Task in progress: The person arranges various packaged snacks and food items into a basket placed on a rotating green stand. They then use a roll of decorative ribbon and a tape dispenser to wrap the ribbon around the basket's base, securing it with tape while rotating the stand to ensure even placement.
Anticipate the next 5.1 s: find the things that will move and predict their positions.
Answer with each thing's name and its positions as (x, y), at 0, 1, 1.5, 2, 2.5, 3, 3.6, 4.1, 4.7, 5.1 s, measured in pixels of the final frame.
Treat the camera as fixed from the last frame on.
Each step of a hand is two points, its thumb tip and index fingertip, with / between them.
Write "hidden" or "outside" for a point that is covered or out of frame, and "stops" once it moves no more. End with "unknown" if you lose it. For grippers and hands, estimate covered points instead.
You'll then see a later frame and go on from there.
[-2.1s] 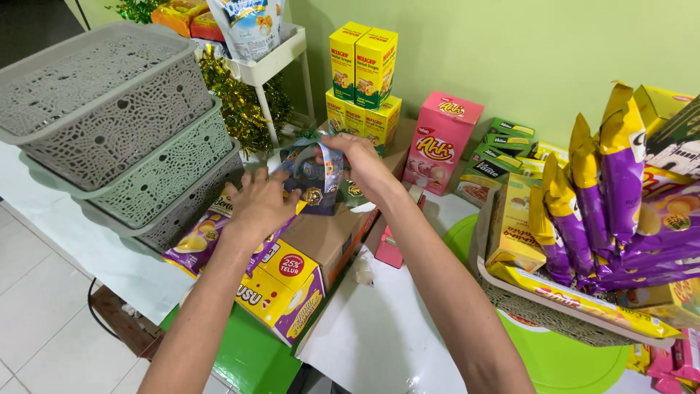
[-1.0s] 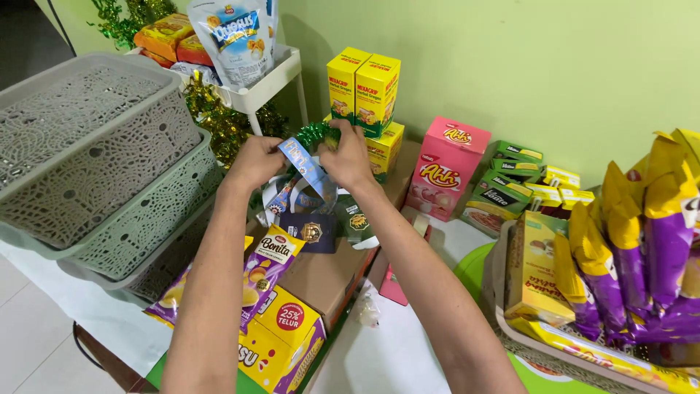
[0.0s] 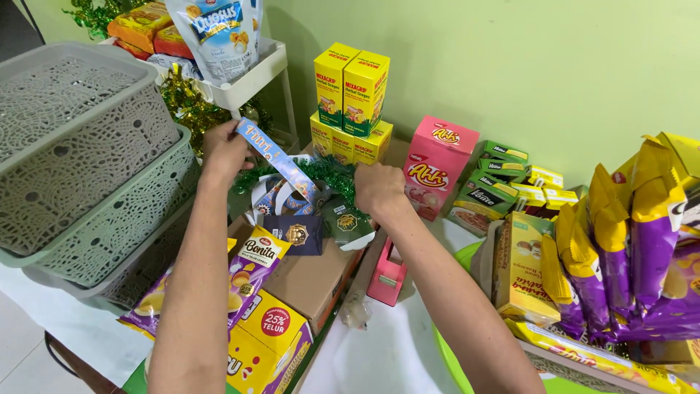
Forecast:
blue Selamat Idul Fitri ribbon strip: (276, 158) (273, 153) (277, 152) (290, 154) (317, 166) (320, 176) (311, 177) (308, 177) (315, 188) (320, 184)
tangled blue and white ribbon: (268, 199) (268, 199) (268, 199) (268, 199) (268, 199) (268, 199) (268, 199) (280, 177) (283, 187) (279, 183)
green tinsel garland: (326, 173) (326, 170) (330, 171) (307, 162) (327, 167) stops
left hand: (247, 129)/(249, 124) (232, 124)/(240, 112) (235, 122)/(240, 110) (273, 123)/(263, 118) (279, 152)/(262, 135) (290, 176)/(290, 170) (275, 162)/(272, 140) (276, 153)/(280, 149) (277, 159)/(279, 163) (270, 150)/(275, 152)
right hand: (370, 196)/(371, 190) (378, 202)/(377, 203) (376, 208)/(379, 201) (316, 193)/(317, 159) (314, 182)/(321, 181) (326, 203)/(337, 203) (310, 183)/(321, 194) (315, 192)/(323, 201) (315, 166)/(318, 178) (316, 163)/(321, 177)

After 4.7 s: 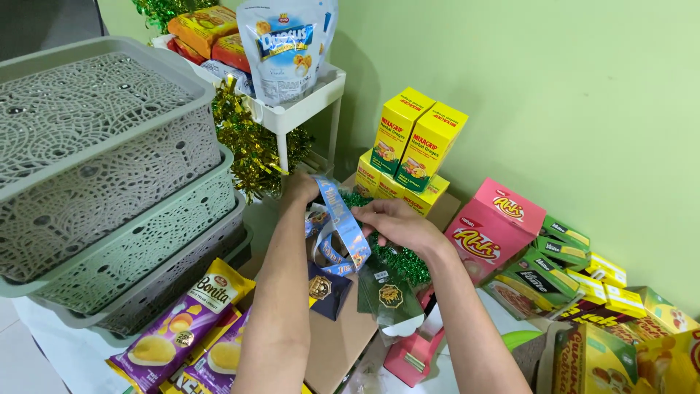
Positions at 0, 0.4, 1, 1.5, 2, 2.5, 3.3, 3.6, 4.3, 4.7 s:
blue Selamat Idul Fitri ribbon strip: (347, 227) (353, 224) (348, 219) (346, 221) (340, 229) (344, 228) (348, 223) (355, 224) (336, 229) (353, 244)
tangled blue and white ribbon: (315, 221) (313, 218) (314, 221) (317, 223) hidden hidden (329, 210) (300, 229) (295, 241) (290, 254)
green tinsel garland: (396, 256) (396, 256) (396, 256) (398, 264) (376, 242) (386, 249) (406, 273) stops
left hand: (311, 184)/(311, 186) (307, 174)/(310, 176) (304, 172)/(301, 163) (315, 184)/(309, 174) (325, 197)/(316, 197) (328, 178)/(318, 185) (339, 145)/(330, 143) (341, 144)/(336, 150) (313, 186)/(337, 159) (314, 207)/(321, 140)
right hand: (358, 211)/(357, 222) (359, 208)/(359, 221) (362, 205)/(362, 221) (363, 205)/(362, 222) (368, 213)/(366, 213) (370, 212)/(370, 211) (378, 212)/(377, 210) (384, 213)/(383, 211) (341, 195)/(350, 181) (333, 184)/(342, 195)

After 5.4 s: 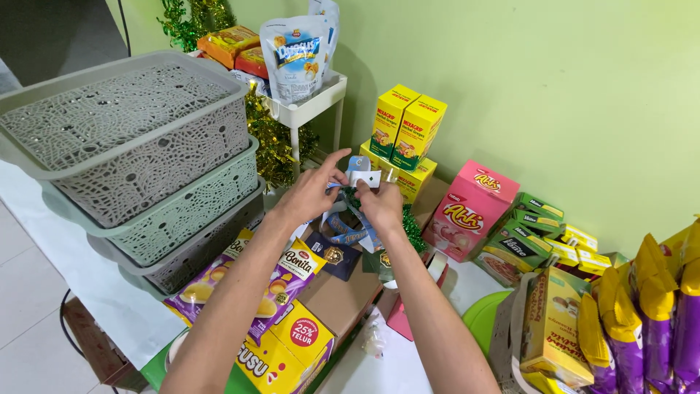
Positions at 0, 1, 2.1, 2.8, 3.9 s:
blue Selamat Idul Fitri ribbon strip: (352, 224) (344, 228) (368, 226) (451, 207) (487, 245)
tangled blue and white ribbon: (328, 202) (305, 222) (303, 220) (332, 239) (332, 239)
green tinsel garland: (409, 224) (409, 224) (409, 224) (410, 266) outside
left hand: (334, 192)/(348, 151) (332, 193)/(342, 162) (314, 192)/(317, 166) (381, 252)/(401, 224) (352, 243)/(339, 238)
right hand: (360, 183)/(355, 197) (359, 194)/(357, 208) (429, 164)/(416, 176) (593, 177)/(574, 190) outside

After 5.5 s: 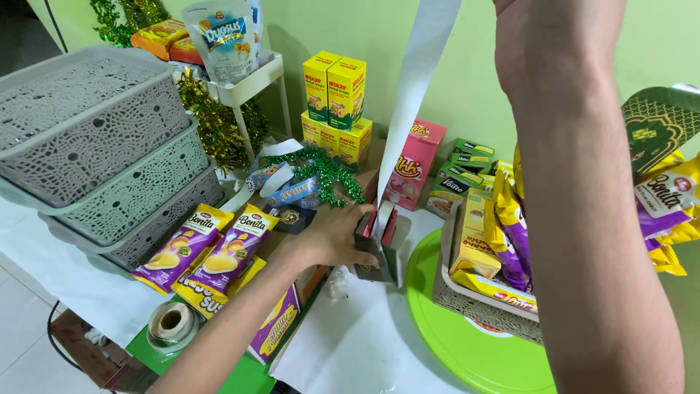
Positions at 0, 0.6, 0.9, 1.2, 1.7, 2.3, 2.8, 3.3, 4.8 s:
blue Selamat Idul Fitri ribbon strip: (407, 109) (433, 170) (420, 125) (432, 137) (443, 124) (435, 148) (505, 166) (485, 179) (342, 279)
tangled blue and white ribbon: (276, 181) (276, 181) (276, 181) (276, 181) (288, 196) (287, 196) (301, 192) (278, 171) (278, 171)
small dark green envelope with gold emblem: (375, 260) (347, 218) (331, 199) (309, 184) (282, 173) (286, 168) (274, 177) (287, 191) (287, 191)
left hand: (378, 266)/(372, 208) (343, 206)/(343, 194) (320, 184)/(316, 185) (295, 174)/(302, 172) (269, 161)/(274, 164) (270, 154)/(277, 155) (254, 163)/(255, 167) (402, 116)/(417, 103) (342, 261)/(367, 244)
right hand: outside outside outside outside outside (667, 31)/(608, 37) outside (574, 68)/(529, 87) outside/(448, 379)

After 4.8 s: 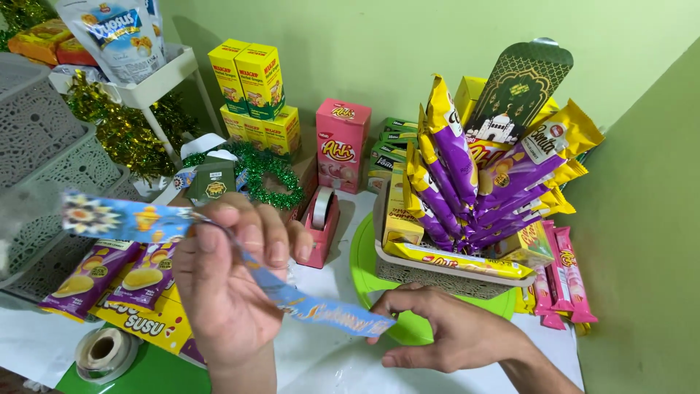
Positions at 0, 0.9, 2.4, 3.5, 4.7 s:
blue Selamat Idul Fitri ribbon strip: (241, 260) (411, 286) (420, 279) stops
left hand: (213, 238)/(234, 216) (305, 261)/(309, 262) (338, 229)/(339, 225) (355, 216)/(352, 210) (349, 240)/(338, 213)
right hand: (389, 364)/(375, 339) (528, 327)/(528, 327) (510, 291)/(506, 277) (504, 292)/(503, 278) (505, 295)/(503, 286)

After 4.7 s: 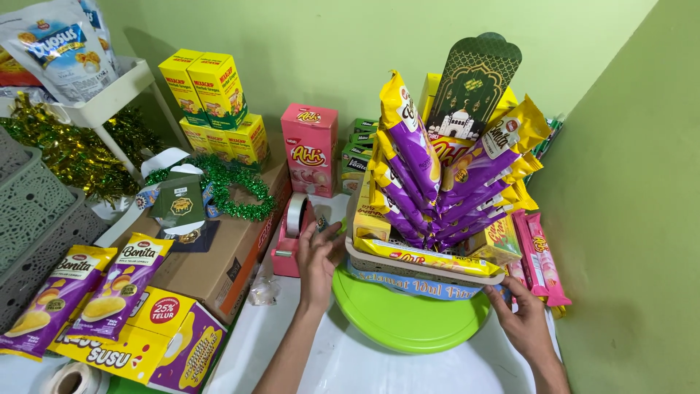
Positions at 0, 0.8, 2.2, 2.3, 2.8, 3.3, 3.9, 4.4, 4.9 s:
blue Selamat Idul Fitri ribbon strip: (407, 285) (407, 289) (411, 330) (412, 328) (402, 286) (401, 279) stops
left hand: (328, 247)/(317, 219) (359, 286)/(325, 222) (354, 323)/(359, 312) (350, 321)/(356, 310) (347, 280)/(348, 271) (344, 269)/(338, 263) (344, 270)/(336, 265) (346, 266)/(328, 253) (344, 265)/(342, 254)
right hand: (488, 292)/(486, 284) (476, 309)/(479, 292) (497, 359)/(499, 362) (498, 355)/(502, 356) (491, 310)/(488, 302) (479, 301)/(483, 291) (482, 300)/(485, 290) (479, 302)/(480, 295) (479, 303)/(480, 297)

